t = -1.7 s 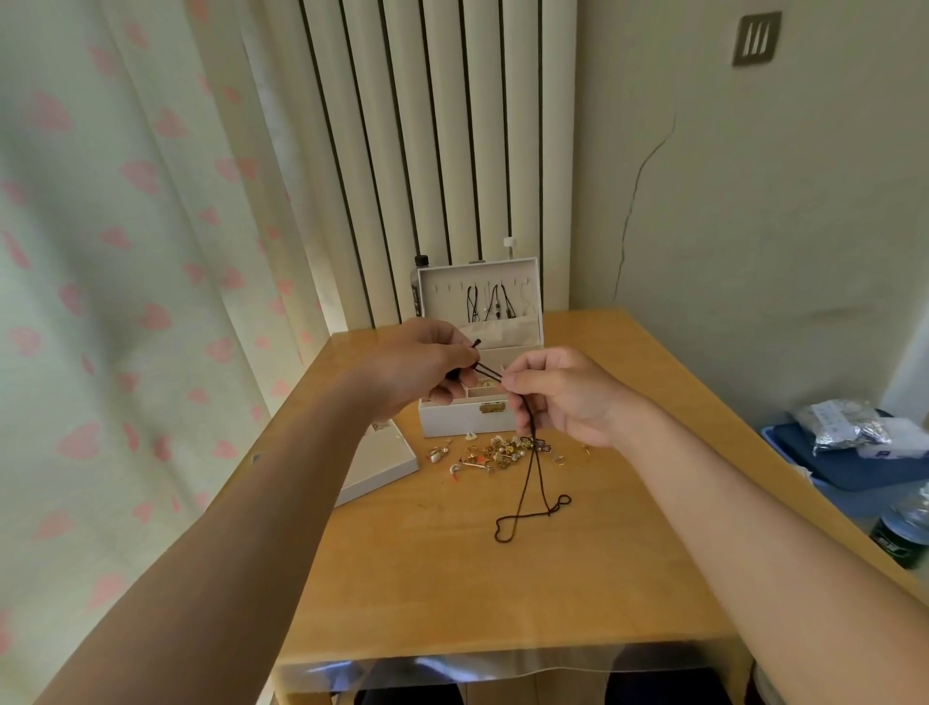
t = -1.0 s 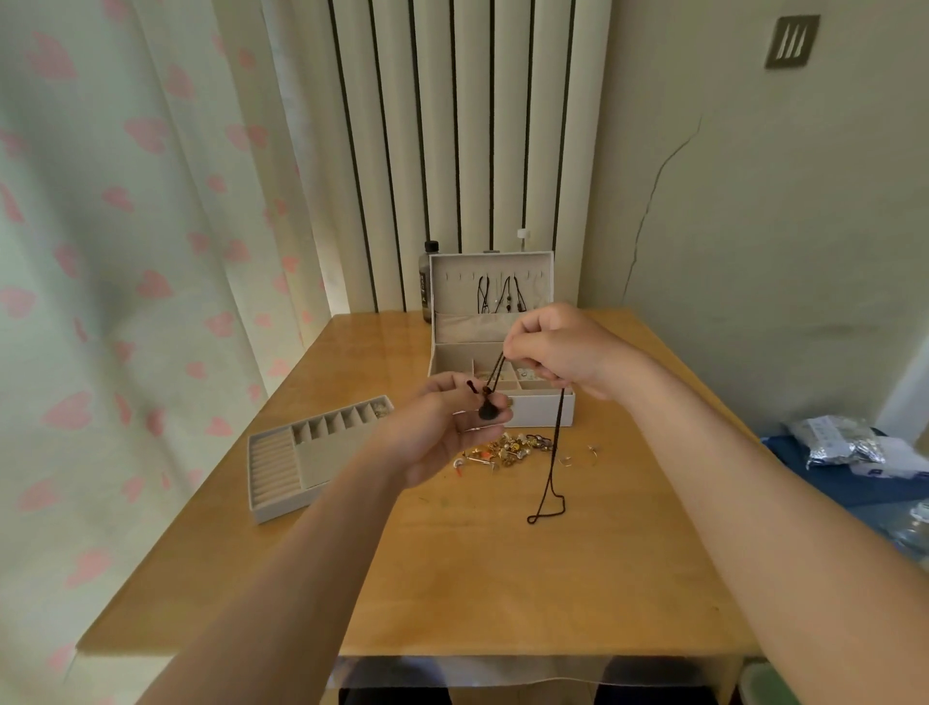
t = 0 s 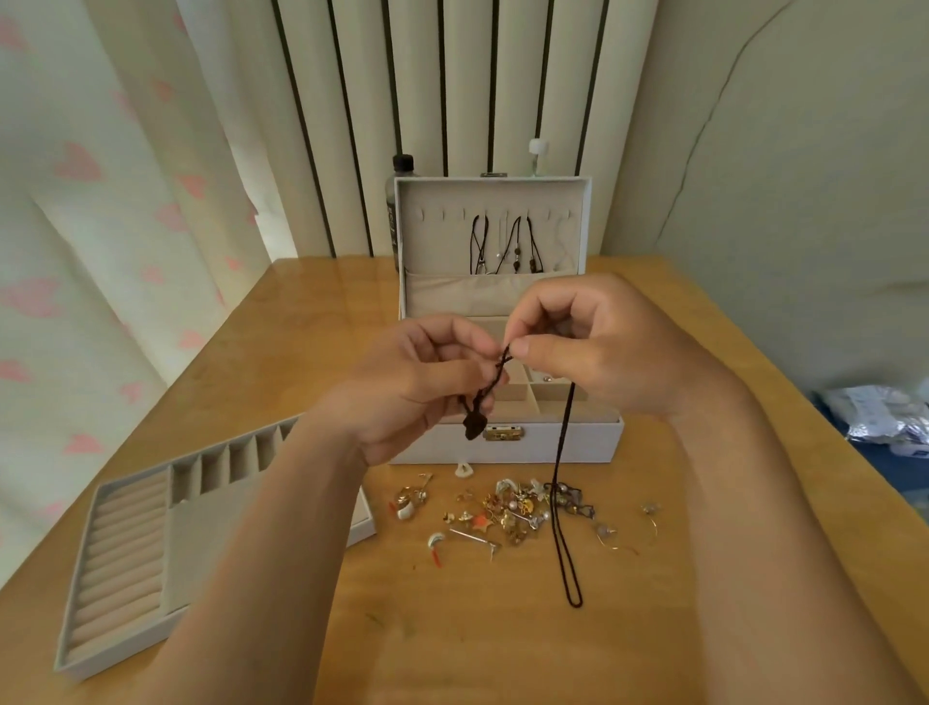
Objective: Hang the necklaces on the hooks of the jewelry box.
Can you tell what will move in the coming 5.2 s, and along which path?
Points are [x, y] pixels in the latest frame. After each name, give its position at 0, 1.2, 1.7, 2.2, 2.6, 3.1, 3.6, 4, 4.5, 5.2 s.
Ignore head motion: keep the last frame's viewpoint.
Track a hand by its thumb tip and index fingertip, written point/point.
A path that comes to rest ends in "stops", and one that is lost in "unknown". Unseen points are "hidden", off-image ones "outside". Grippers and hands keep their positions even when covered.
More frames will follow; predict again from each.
black cord necklace with dark pendant: [486, 395] [492, 378] [478, 396] [455, 380] [443, 366] [440, 378] [439, 371] stops
left hand: [490, 384]/[500, 362] [486, 337]/[497, 321] [473, 327]/[457, 327] [457, 312]/[465, 294] [446, 296]/[447, 277] [443, 296]/[441, 285] [437, 290]/[434, 280] [446, 297]/[447, 281] [448, 294]/[446, 280] [434, 292]/[430, 282]
right hand: [510, 347]/[506, 352] [493, 328]/[505, 315] [471, 351]/[480, 315] [478, 348]/[479, 342] [419, 374]/[453, 356] [430, 365]/[446, 363] [455, 382]/[447, 359] [479, 348]/[467, 340] [454, 356]/[445, 354] [417, 362]/[418, 363]

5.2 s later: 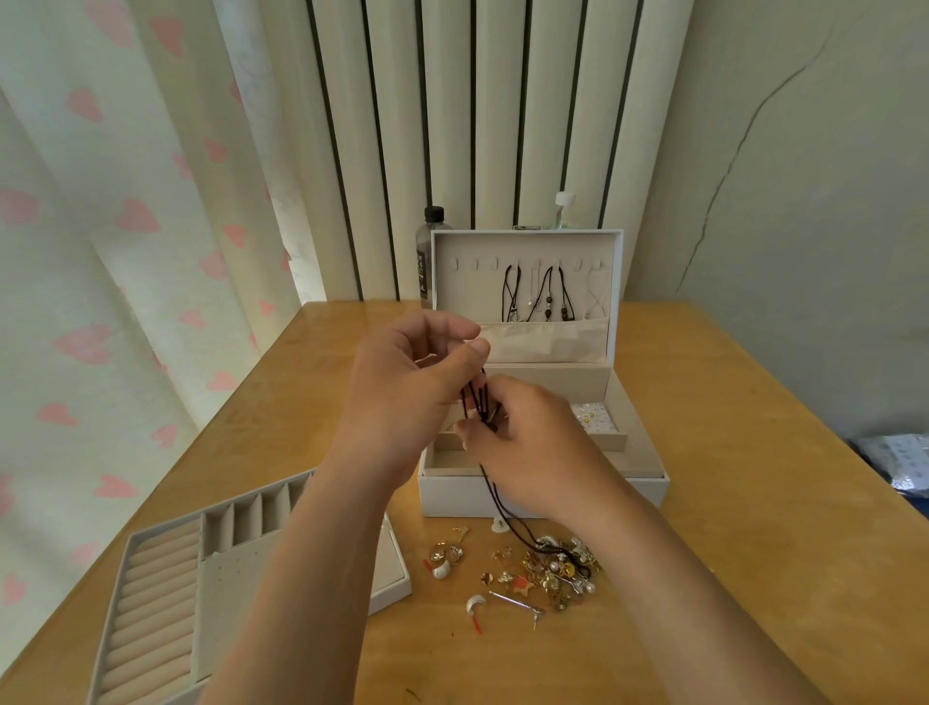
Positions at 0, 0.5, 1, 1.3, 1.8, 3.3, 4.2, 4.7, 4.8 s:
black cord necklace with dark pendant: [485, 422] [475, 429] [483, 454] [485, 459] [490, 432] [477, 321] [475, 318] [475, 328] [476, 329]
left hand: [480, 346]/[476, 336] [480, 348]/[477, 341] [487, 379]/[497, 363] [491, 379]/[486, 367] [473, 357]/[484, 350] [454, 251]/[450, 245] [461, 276]/[455, 278] [443, 323]/[458, 312] [443, 325]/[457, 314]
right hand: [459, 414]/[461, 416] [442, 430]/[452, 428] [485, 396]/[486, 382] [482, 387]/[483, 376] [496, 343]/[488, 352] [491, 257]/[497, 263] [486, 282]/[490, 283] [480, 357]/[501, 367] [464, 361]/[497, 370]

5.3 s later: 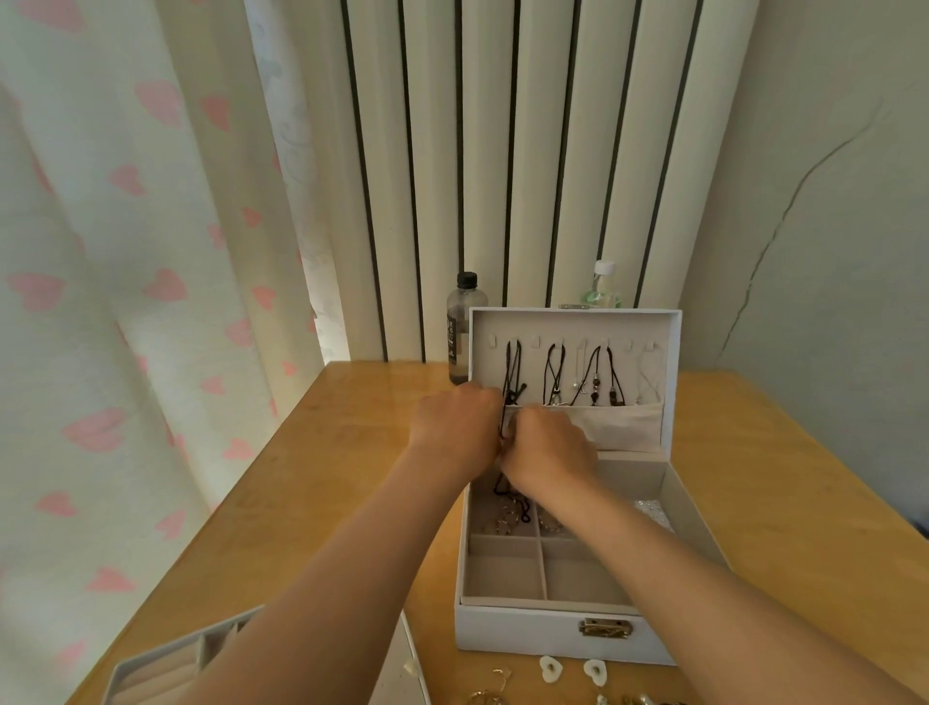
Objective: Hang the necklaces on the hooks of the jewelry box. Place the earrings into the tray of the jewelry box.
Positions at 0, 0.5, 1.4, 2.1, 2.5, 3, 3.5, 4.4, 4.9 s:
black cord necklace with dark pendant: [509, 407] [513, 386] [510, 387] [514, 373] stops
left hand: [481, 417]/[485, 407] [475, 410]/[489, 408] [480, 408]/[487, 416] [496, 401]/[494, 403] [489, 410]/[486, 412] [543, 516]/[549, 509] outside outside/[622, 690] outside
right hand: [514, 445]/[511, 444] [522, 323]/[518, 327] [500, 360]/[514, 368] [534, 398]/[530, 407] [558, 408]/[551, 421] [704, 503]/[679, 528] outside [703, 671]/[693, 684] outside/[667, 680]

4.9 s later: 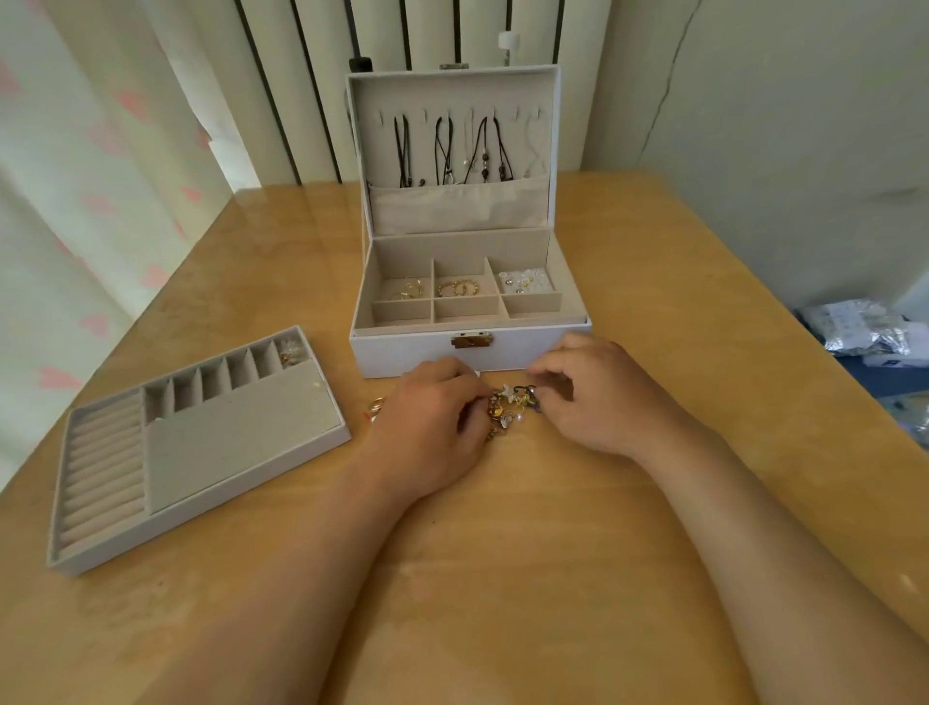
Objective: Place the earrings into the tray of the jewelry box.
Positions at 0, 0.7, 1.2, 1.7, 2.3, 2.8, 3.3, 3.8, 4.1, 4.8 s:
dark metal dangle earring with crystal: [527, 394] [532, 374] [512, 380] [493, 385] [480, 372] [441, 354] [214, 347] [126, 380] [131, 383] [146, 389]
dark metal dangle earring with crystal: [547, 409] [547, 409] [547, 409] [547, 409] [538, 386] [465, 367] [257, 340] [159, 390] [149, 412] [149, 412]
left hand: [484, 402]/[491, 399] [497, 386]/[496, 365] [490, 374]/[492, 382] [479, 372]/[477, 372] [457, 359]/[458, 365] [423, 338]/[422, 342] [192, 334]/[193, 331] [108, 354]/[120, 349] [109, 356]/[125, 348] [133, 365]/[142, 356]
right hand: [540, 387]/[524, 376] [539, 375]/[537, 370] [527, 392]/[523, 375] [566, 389]/[545, 387] [544, 389]/[543, 390] [475, 381]/[473, 367] [269, 360]/[270, 345] [176, 392]/[171, 385] [183, 377]/[164, 377] [161, 376]/[155, 381]

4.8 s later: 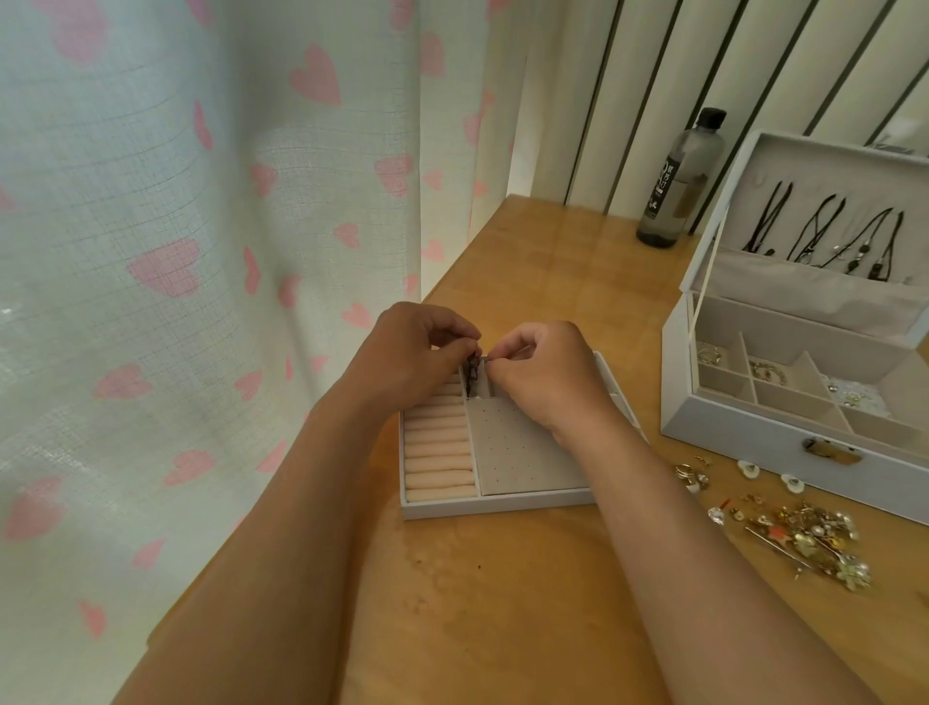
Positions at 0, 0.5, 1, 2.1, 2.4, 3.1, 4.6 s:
dark metal dangle earring with crystal: [472, 365] [471, 376] [472, 382] [472, 384] [472, 382] hidden [470, 376]
left hand: [471, 340]/[481, 334] [437, 360]/[471, 363] [432, 363]/[470, 373] [438, 368]/[476, 376] [429, 353]/[458, 348] [474, 371]/[479, 353] [454, 365]/[473, 355]
right hand: [490, 359]/[489, 362] [503, 360]/[489, 360] [498, 369]/[468, 374] [500, 375]/[471, 388] [497, 372]/[463, 371] [504, 367]/[481, 375] [489, 373]/[469, 374]

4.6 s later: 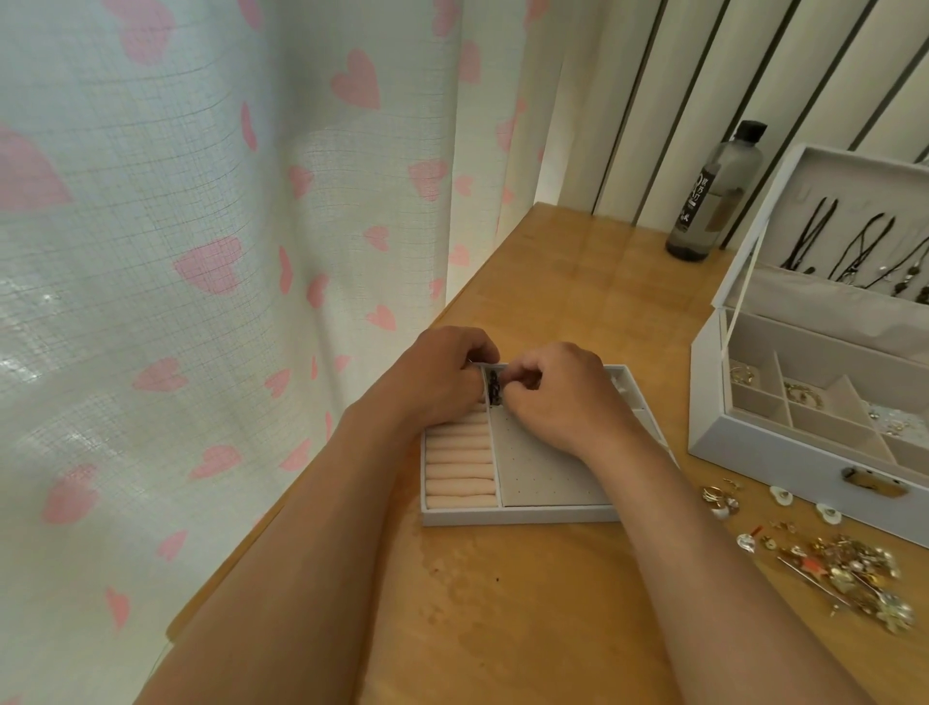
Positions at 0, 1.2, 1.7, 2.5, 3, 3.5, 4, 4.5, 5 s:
dark metal dangle earring with crystal: [493, 384] [492, 386] [492, 386] [493, 383] [493, 383] [496, 384] [519, 353] [517, 349] [496, 382]
left hand: [478, 372]/[497, 363] [478, 368]/[500, 364] [484, 367]/[506, 365] [476, 372]/[502, 367] [474, 371]/[502, 363] [473, 370]/[503, 362] [502, 355]/[509, 350] [493, 354]/[503, 350] [465, 342]/[484, 335]
right hand: [513, 381]/[492, 382] [559, 349]/[534, 355] [537, 366]/[517, 363] [498, 383]/[492, 396] [500, 388]/[484, 376] [514, 371]/[493, 380] [544, 338]/[521, 343] [532, 330]/[522, 332] [533, 347]/[511, 345]

